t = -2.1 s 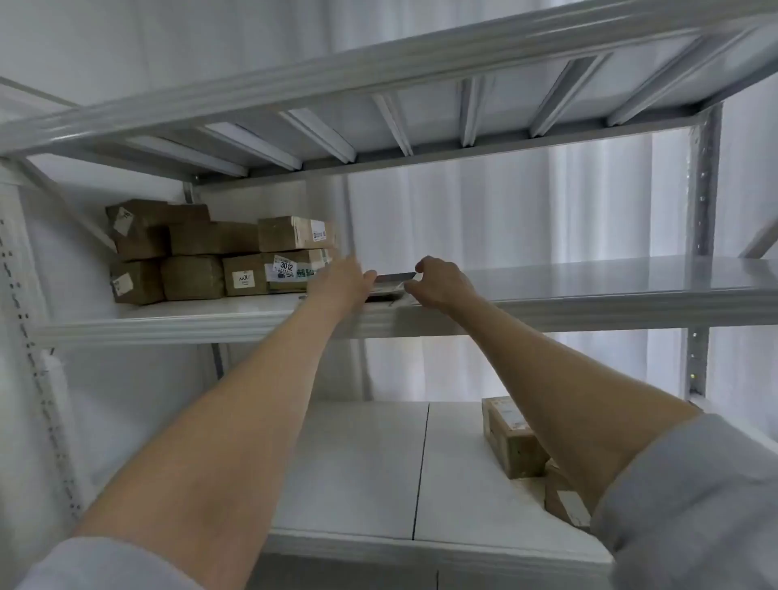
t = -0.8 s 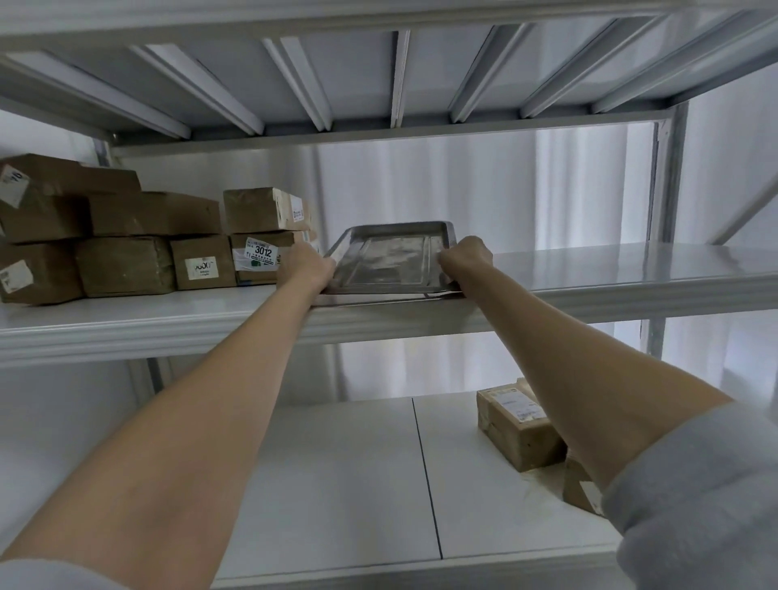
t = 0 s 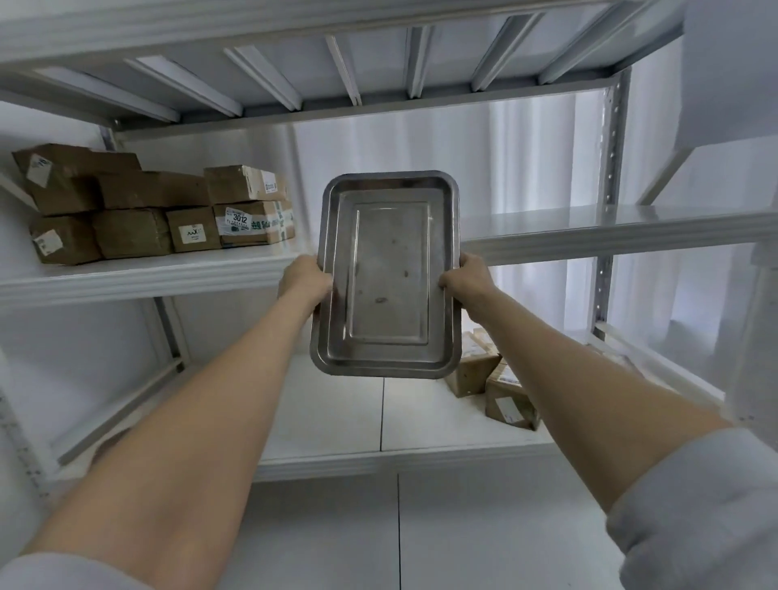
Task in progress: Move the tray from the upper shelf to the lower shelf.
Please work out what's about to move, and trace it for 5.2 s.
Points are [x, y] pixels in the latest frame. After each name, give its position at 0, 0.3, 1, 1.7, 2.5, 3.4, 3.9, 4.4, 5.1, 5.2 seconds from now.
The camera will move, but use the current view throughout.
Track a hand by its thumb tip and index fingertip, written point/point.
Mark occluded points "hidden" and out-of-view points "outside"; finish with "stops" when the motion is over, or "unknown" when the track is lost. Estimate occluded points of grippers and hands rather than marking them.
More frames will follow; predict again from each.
rectangular metal tray: [388, 274] [397, 317] [391, 400] [364, 388] [362, 387] [369, 391] [373, 395] stops
left hand: [326, 277]/[329, 278] [338, 330]/[342, 331] [331, 412]/[335, 410] [321, 373]/[325, 375] [311, 363]/[298, 354] [309, 394]/[308, 392] [321, 396]/[318, 398] [329, 392]/[324, 395] stops
right hand: [446, 284]/[439, 271] [459, 325]/[456, 319] [438, 407]/[447, 400] [397, 368]/[404, 372] [416, 375]/[412, 369] [424, 391]/[423, 394] [420, 390]/[429, 386] [417, 393]/[432, 382] [420, 396]/[436, 389] [419, 396]/[435, 389]

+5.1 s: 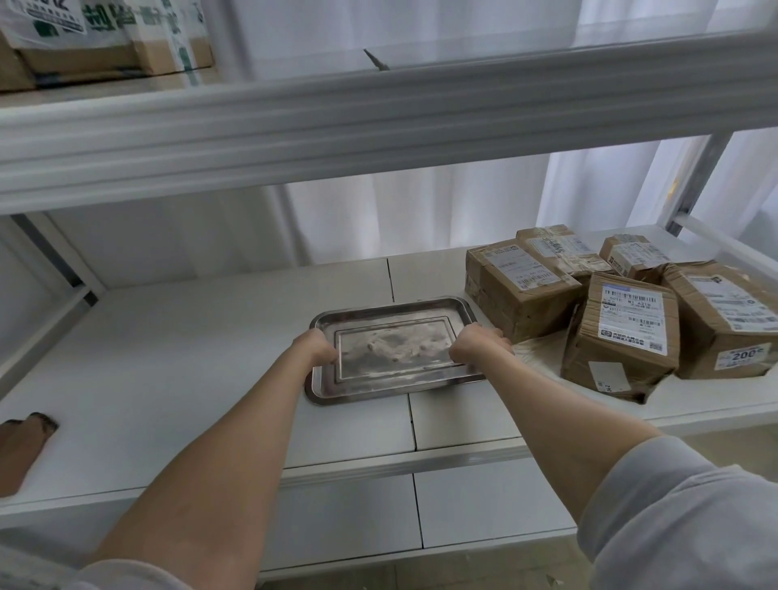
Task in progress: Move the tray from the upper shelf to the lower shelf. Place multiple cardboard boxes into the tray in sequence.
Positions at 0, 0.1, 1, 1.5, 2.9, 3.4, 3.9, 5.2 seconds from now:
stained cardboard box with white label: [520, 288] [520, 288] [520, 288] [568, 279] [515, 239] [488, 251] [478, 249] [487, 241]
left hand: [331, 357]/[319, 351] [331, 356]/[321, 351] [442, 287]/[438, 305] [515, 281]/[498, 278] [474, 246]/[444, 242] [430, 219]/[438, 244] [422, 226]/[423, 239] [439, 243]/[435, 245]
right hand: [462, 352]/[480, 335] [461, 352]/[480, 335] [509, 287]/[520, 272] [550, 270]/[572, 273] [501, 255]/[507, 245] [468, 244]/[468, 254] [475, 241]/[470, 250] [503, 258]/[495, 264]

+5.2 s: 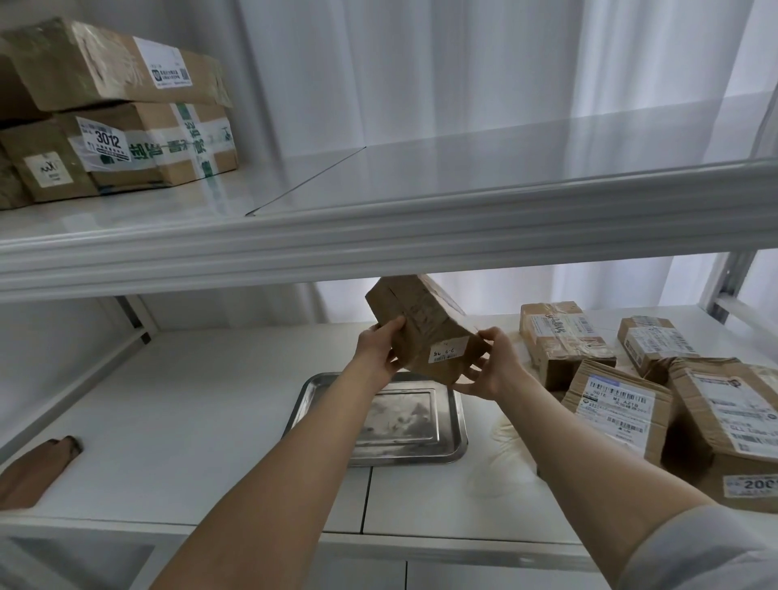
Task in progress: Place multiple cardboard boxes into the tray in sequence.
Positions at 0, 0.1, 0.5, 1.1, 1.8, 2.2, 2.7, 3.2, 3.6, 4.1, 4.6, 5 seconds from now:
stained cardboard box with white label: [424, 328] [422, 329] [419, 328] [413, 328] [400, 325] [412, 330] [418, 337] [408, 335] [395, 334] [376, 343] [358, 357] [332, 389]
left hand: [407, 321]/[407, 321] [403, 332]/[401, 320] [409, 311]/[400, 330] [416, 334]/[391, 326] [377, 323]/[379, 332] [381, 343]/[391, 329] [423, 352]/[402, 332] [365, 328]/[381, 345] [352, 318]/[392, 344] [376, 327]/[340, 329] [354, 331]/[333, 348] [320, 353]/[316, 367]
right hand: [474, 338]/[467, 344] [471, 344]/[472, 350] [463, 367]/[452, 336] [454, 361]/[455, 338] [431, 321]/[434, 333] [446, 328]/[437, 335] [442, 324]/[452, 343] [438, 317]/[424, 341] [440, 327]/[421, 340] [430, 319]/[433, 337] [356, 336]/[371, 356] [349, 376]/[351, 379]

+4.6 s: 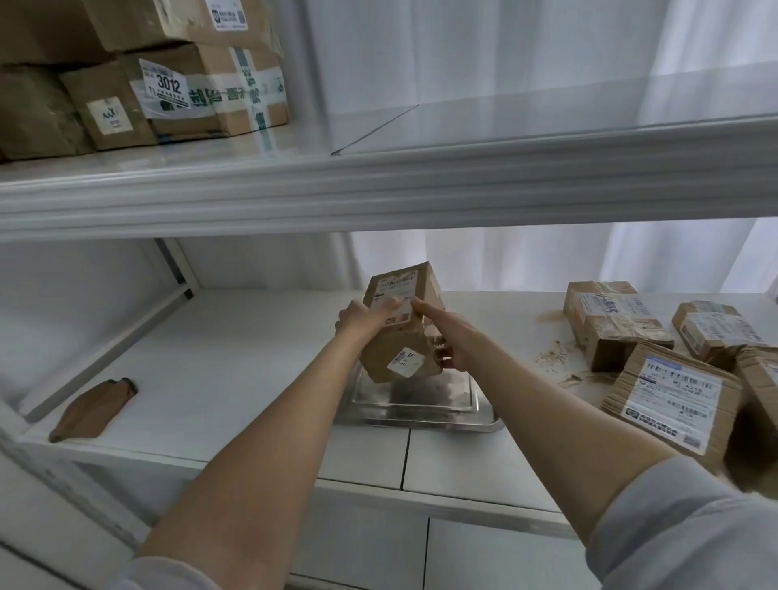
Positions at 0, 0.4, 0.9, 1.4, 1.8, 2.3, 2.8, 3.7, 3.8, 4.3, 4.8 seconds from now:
stained cardboard box with white label: [402, 322] [375, 352] [359, 359] stops
crumpled cardboard box with barcode label: [671, 404] [671, 404] [671, 404] [671, 404] [671, 404] [671, 404] [635, 419] [581, 389] [567, 377] [542, 343] [548, 342]
left hand: [401, 295]/[377, 312] [366, 315]/[359, 330] [353, 322]/[345, 335] [359, 328]/[352, 336] [362, 309]/[349, 305] [474, 293]/[480, 322] [631, 367]/[610, 370] [580, 367]/[578, 370] [563, 356]/[553, 353] [514, 340]/[512, 330] [512, 331]/[533, 318]
right hand: [405, 300]/[415, 322] [394, 340]/[394, 344] [376, 353]/[382, 345] [385, 360]/[384, 350] [405, 334]/[406, 335] [503, 331]/[501, 320] [676, 343]/[699, 343] [605, 372]/[618, 377] [591, 361]/[609, 362] [587, 329]/[578, 301] [539, 314]/[624, 323]

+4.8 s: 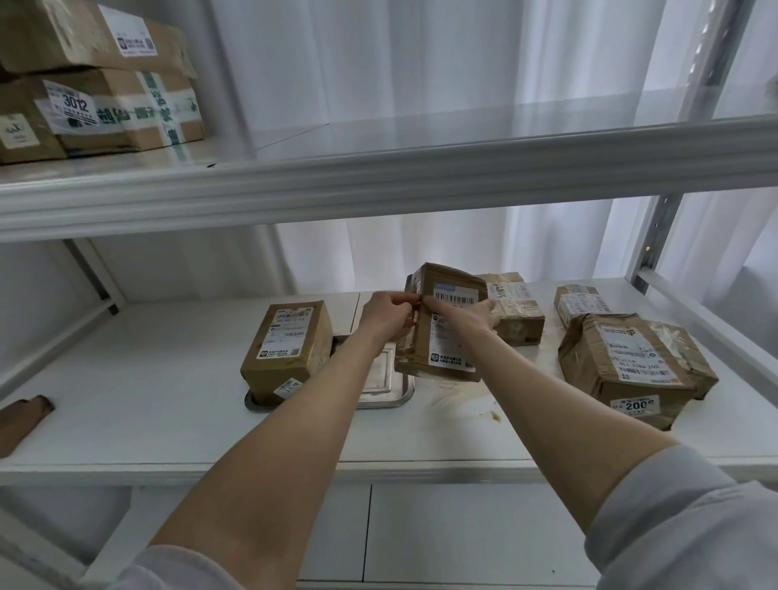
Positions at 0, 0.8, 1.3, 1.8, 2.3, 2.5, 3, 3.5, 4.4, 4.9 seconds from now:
crumpled cardboard box with barcode label: [441, 322] [432, 314] [428, 310] [423, 307] [417, 314] [418, 311] [413, 311] [417, 314] [423, 311] [421, 301]
left hand: [404, 312]/[422, 301] [395, 296]/[383, 283] [393, 304]/[390, 293] [425, 329]/[386, 297] [425, 326]/[392, 300] [416, 303]/[394, 297] [395, 288]/[400, 303] [388, 289]/[403, 307] [412, 298]/[410, 297] [393, 288]/[412, 300]
right hand: [426, 298]/[497, 302] [422, 291]/[483, 294] [426, 321]/[462, 292] [418, 304]/[455, 282] [442, 294]/[450, 293] [448, 289]/[451, 291] [446, 279]/[451, 299] [434, 290]/[427, 314] [466, 270]/[444, 295] [447, 283]/[444, 317]

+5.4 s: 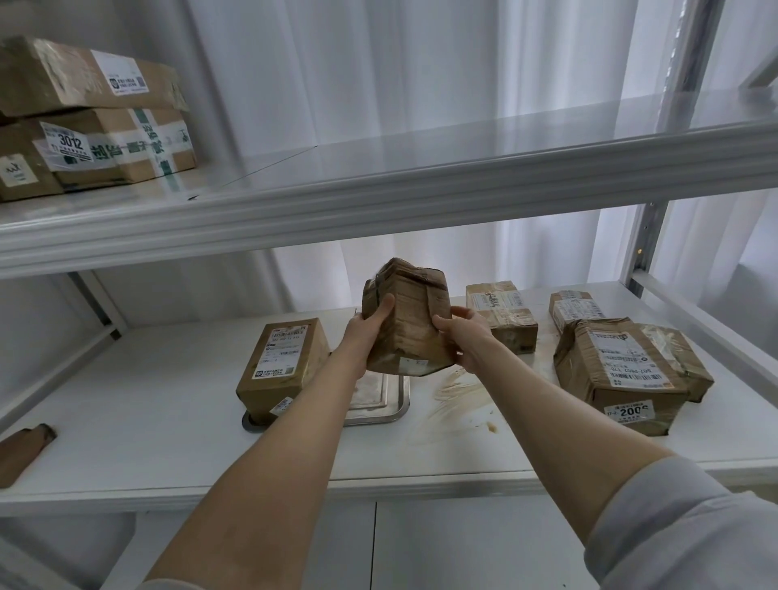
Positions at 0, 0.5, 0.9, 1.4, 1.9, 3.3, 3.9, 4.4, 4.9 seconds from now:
crumpled cardboard box with barcode label: [408, 317] [408, 323] [412, 318] [413, 324] [404, 319] [344, 367] [353, 367] [358, 362] [358, 362]
left hand: [396, 292]/[386, 316] [394, 311]/[392, 325] [391, 311]/[393, 322] [390, 304]/[388, 310] [387, 305]/[395, 321] [326, 355]/[337, 346] [340, 365]/[350, 347] [356, 320]/[358, 304] [457, 311]/[466, 322]
right hand: [429, 321]/[444, 312] [437, 312]/[437, 311] [438, 313]/[434, 336] [430, 315]/[435, 334] [432, 310]/[428, 325] [376, 353]/[365, 345] [380, 355]/[375, 345] [416, 327]/[405, 329] [504, 316]/[499, 315]

